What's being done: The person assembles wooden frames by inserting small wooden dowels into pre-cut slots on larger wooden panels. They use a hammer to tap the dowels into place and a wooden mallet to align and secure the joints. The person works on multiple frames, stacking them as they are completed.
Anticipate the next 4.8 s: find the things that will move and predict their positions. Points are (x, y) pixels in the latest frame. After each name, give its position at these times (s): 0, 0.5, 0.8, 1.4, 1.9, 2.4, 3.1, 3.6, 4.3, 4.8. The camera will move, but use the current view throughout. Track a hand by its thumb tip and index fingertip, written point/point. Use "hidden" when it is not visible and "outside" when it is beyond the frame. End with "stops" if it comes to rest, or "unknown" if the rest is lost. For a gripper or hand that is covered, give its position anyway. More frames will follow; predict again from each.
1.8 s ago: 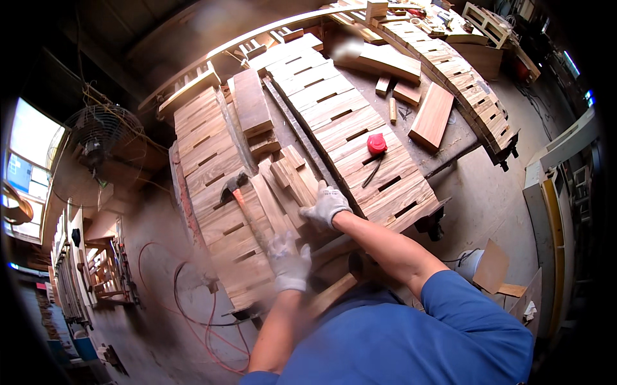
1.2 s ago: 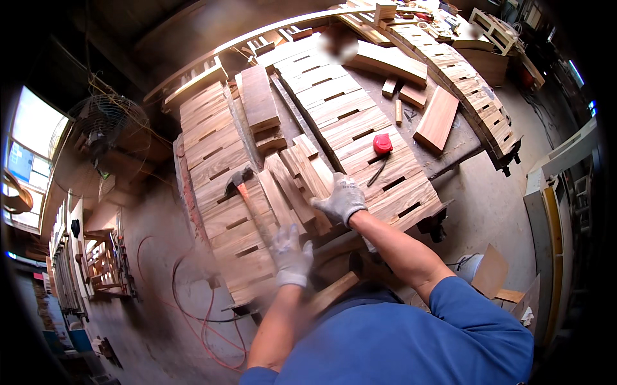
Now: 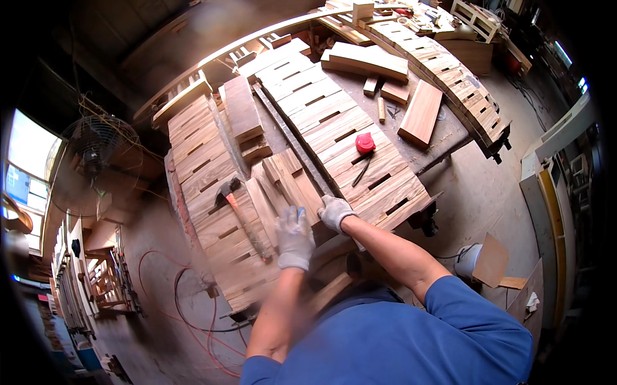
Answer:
red tape measure with black strap: (364, 142) (364, 142) (364, 142) (363, 143) (311, 204) (247, 276) stops
left hand: (311, 230)/(301, 209) (312, 230)/(301, 214) (300, 234)/(285, 217) (266, 287)/(249, 281) (277, 297)/(264, 292) (261, 319)/(244, 314) (270, 295)/(254, 288) (271, 296)/(257, 288) (269, 297)/(255, 289) (281, 306)/(265, 288)
right hand: (320, 209)/(326, 204) (315, 213)/(322, 207) (319, 209)/(325, 206) (357, 149)/(360, 132) (259, 280)/(240, 272) (267, 278)/(252, 264) (386, 296)/(393, 294) (387, 291)/(389, 294) (401, 290)/(404, 294) (382, 266)/(383, 265)

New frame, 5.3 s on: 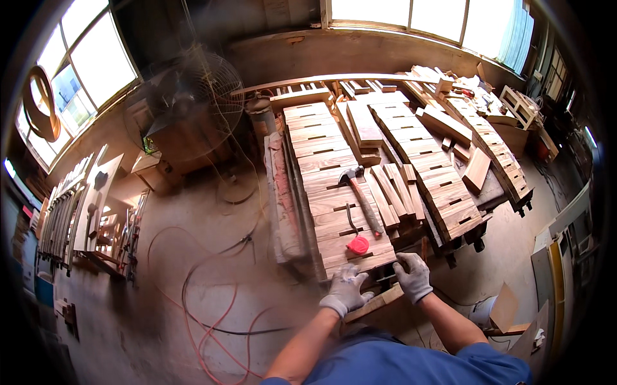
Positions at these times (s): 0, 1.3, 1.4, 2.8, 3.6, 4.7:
left hand: (371, 294)/(364, 274) (350, 298)/(366, 280) stops
right hand: (396, 266)/(399, 257) (376, 236)/(386, 224) (377, 236)/(386, 223) (378, 239)/(387, 225) (378, 238)/(387, 224) (379, 235)/(385, 229)

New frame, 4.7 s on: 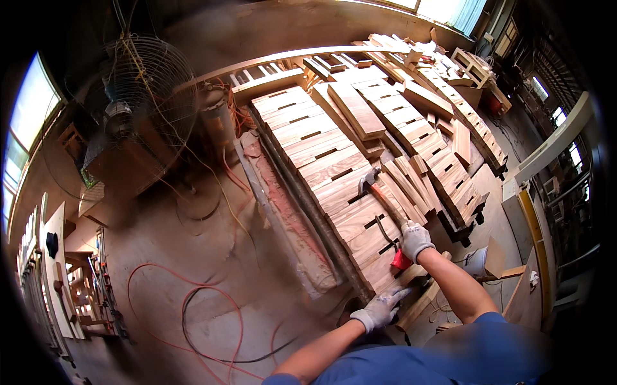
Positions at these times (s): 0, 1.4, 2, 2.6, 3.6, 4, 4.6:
claw hammer with orange and wood handle: (386, 201) (290, 202) (291, 194) (259, 206) (299, 182) (323, 174) (320, 168)
left hand: (397, 308)/(409, 289) (358, 239)/(359, 211) (359, 238)/(360, 211) (360, 239)/(360, 212) (357, 237)/(357, 210) (351, 229)/(354, 211) (357, 238)/(356, 220)
right hand: (403, 236)/(405, 227) (311, 224)/(321, 217) (298, 219)/(305, 216) (283, 223)/(287, 220) (305, 209)/(312, 208) (329, 195)/(343, 198) (329, 188)/(342, 191)

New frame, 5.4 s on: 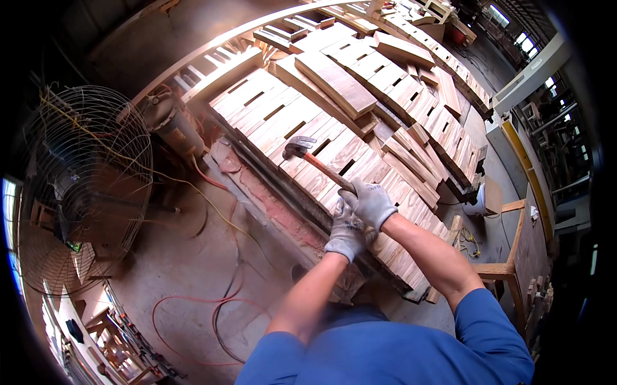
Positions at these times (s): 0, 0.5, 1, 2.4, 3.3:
claw hammer with orange and wood handle: (323, 168) (307, 160) (309, 166) (315, 154) (326, 175)
left hand: (375, 228)/(367, 202) (369, 232)/(363, 214) (371, 232)/(363, 214) (374, 231)/(367, 205) (373, 229)/(367, 202)
right hand: (341, 195)/(355, 190) (326, 182)/(338, 178) (327, 187)/(339, 183) (332, 178)/(344, 176) (344, 197)/(356, 195)

